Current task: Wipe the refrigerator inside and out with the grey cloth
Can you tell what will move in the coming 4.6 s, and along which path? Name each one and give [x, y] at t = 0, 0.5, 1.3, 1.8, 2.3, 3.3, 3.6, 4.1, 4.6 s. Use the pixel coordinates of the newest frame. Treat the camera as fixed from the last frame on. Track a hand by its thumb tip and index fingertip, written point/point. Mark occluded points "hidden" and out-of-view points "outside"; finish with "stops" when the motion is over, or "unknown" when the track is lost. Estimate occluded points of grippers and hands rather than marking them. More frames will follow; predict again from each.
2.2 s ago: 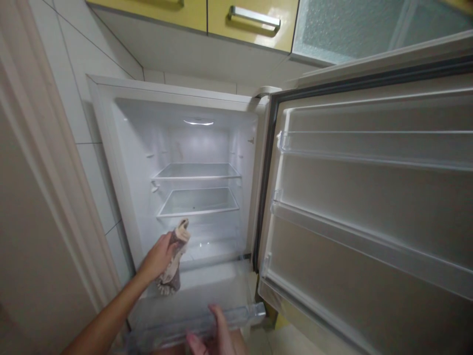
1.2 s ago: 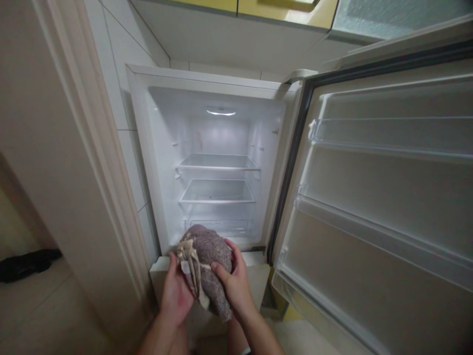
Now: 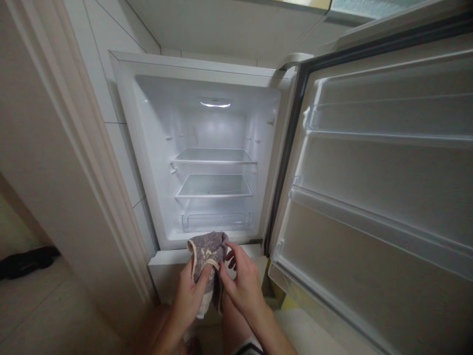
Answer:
grey cloth with cream trim: [208, 264] [217, 260] [212, 286] [217, 310] [207, 312] [82, 52] [122, 58] [159, 202] [167, 242]
left hand: [213, 260]/[210, 253] [209, 269]/[215, 259] [206, 267]/[204, 260] [199, 269]/[210, 268] [212, 279]/[215, 264] [128, 86]/[105, 77] [139, 74]/[119, 31] [159, 214]/[164, 208] [170, 254]/[172, 255]
right hand: [219, 267]/[221, 246] [229, 246]/[225, 239] [216, 258]/[212, 244] [206, 276]/[219, 263] [202, 271]/[209, 274] [238, 265]/[242, 256] [237, 243]/[243, 232] [222, 263]/[223, 245] [226, 266]/[223, 248]

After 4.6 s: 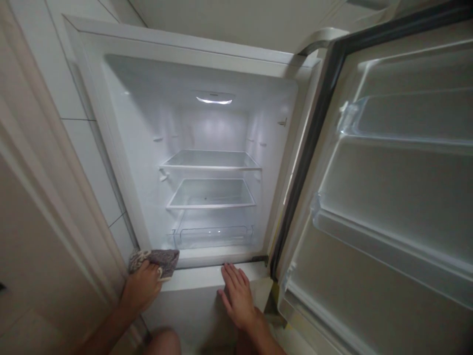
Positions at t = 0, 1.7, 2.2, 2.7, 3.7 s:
grey cloth with cream trim: [154, 262] outside [82, 96] [123, 206] [191, 280]
left hand: [157, 279]/[160, 279] outside [110, 72]/[80, 90] [144, 202]/[136, 199] [212, 276]/[206, 276]
right hand: [224, 291]/[220, 270] [252, 294]/[251, 274] [248, 290]/[249, 273] [252, 295]/[248, 276] [251, 300]/[247, 275]

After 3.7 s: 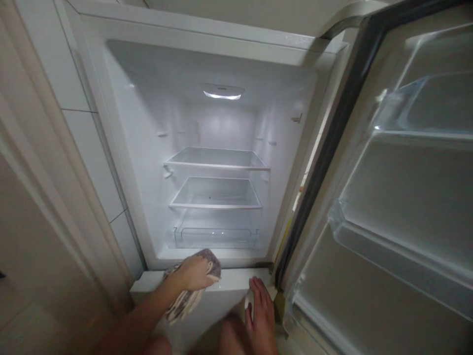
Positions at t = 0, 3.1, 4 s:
grey cloth with cream trim: [192, 281] [245, 269] [156, 6]
left hand: [214, 279]/[208, 278] [182, 290]/[188, 268] [182, 292]/[190, 268]
right hand: [254, 307]/[251, 281] [235, 253]/[243, 258] outside/[121, 2]

